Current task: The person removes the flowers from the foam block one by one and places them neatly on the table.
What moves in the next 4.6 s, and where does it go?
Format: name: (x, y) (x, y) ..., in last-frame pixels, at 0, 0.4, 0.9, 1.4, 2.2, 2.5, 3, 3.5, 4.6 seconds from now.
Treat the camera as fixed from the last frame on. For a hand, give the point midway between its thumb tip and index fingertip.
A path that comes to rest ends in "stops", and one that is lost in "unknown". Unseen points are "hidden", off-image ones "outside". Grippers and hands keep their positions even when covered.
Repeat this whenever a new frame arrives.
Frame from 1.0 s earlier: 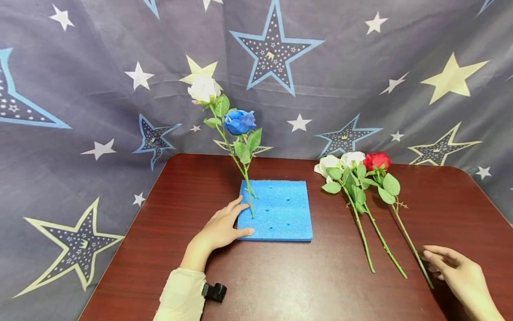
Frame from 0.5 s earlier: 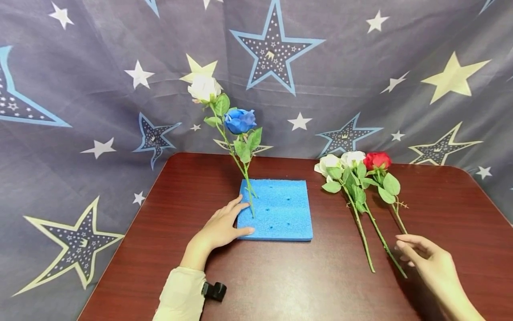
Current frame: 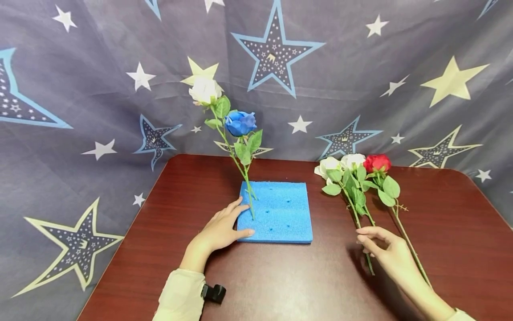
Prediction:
right hand: (352, 233) (328, 226) (296, 214) (273, 213) (255, 200) (252, 201) (248, 202) stops

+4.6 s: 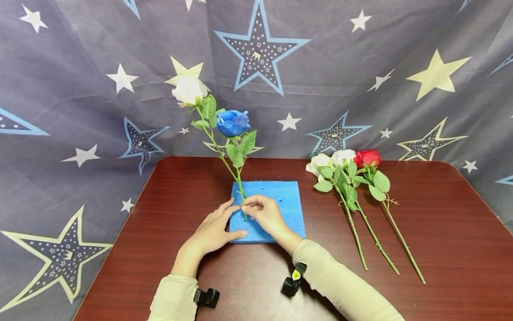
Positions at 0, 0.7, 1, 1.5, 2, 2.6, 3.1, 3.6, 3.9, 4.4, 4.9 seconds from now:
blue rose: (237, 160) (242, 159) (244, 159) (247, 157) (250, 155) (250, 159) (255, 166) (264, 172) (269, 177) (281, 185) (295, 194)
right hand: (238, 206) (239, 204) (240, 204) (241, 203) (242, 201) (247, 209) (257, 219) (270, 227) (277, 232) (292, 238) (309, 242)

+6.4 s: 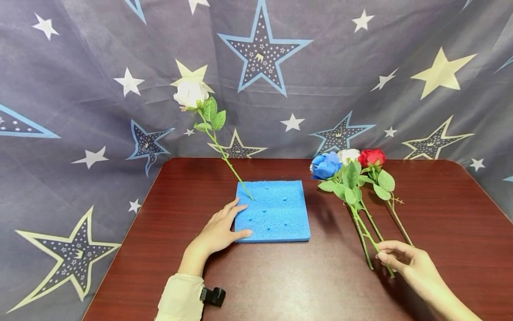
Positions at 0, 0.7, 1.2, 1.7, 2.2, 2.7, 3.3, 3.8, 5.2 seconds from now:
blue rose: (351, 201) (382, 198) (407, 196) (425, 197) (434, 201) (422, 201) (412, 203) (420, 205) (419, 204)
right hand: (370, 250) (396, 252) (417, 250) (431, 250) (442, 248) (436, 244) (430, 246) (431, 246) (388, 233)

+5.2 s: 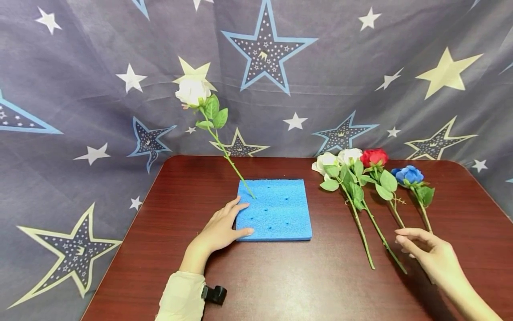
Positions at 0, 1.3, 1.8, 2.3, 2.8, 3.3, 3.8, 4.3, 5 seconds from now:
right hand: (389, 234) (312, 213) (297, 202) (281, 199) (266, 196) (255, 193) (250, 187) (243, 183) (242, 186)

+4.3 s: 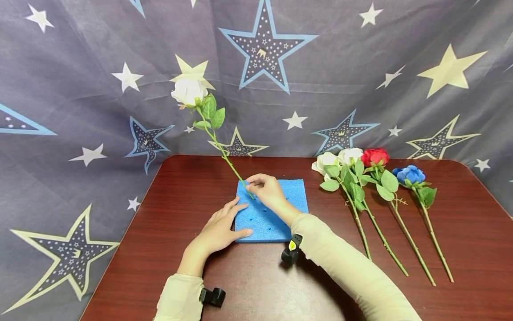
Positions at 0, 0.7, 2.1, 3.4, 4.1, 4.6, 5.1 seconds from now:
white rose: (214, 136) (215, 137) (217, 136) (218, 151) (231, 165) (249, 176) (266, 185)
right hand: (242, 184) (240, 187) (240, 185) (251, 205) (274, 224) (293, 230) (310, 238)

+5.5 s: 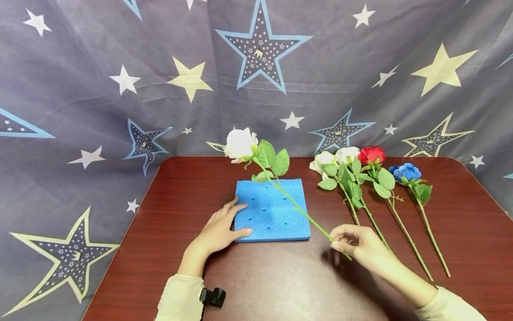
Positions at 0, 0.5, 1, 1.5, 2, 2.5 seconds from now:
white rose: (281, 188) (299, 194) (318, 201) (340, 200) (362, 200) (384, 200)
right hand: (324, 241) (339, 245) (358, 252) (374, 254) (395, 258) (412, 257)

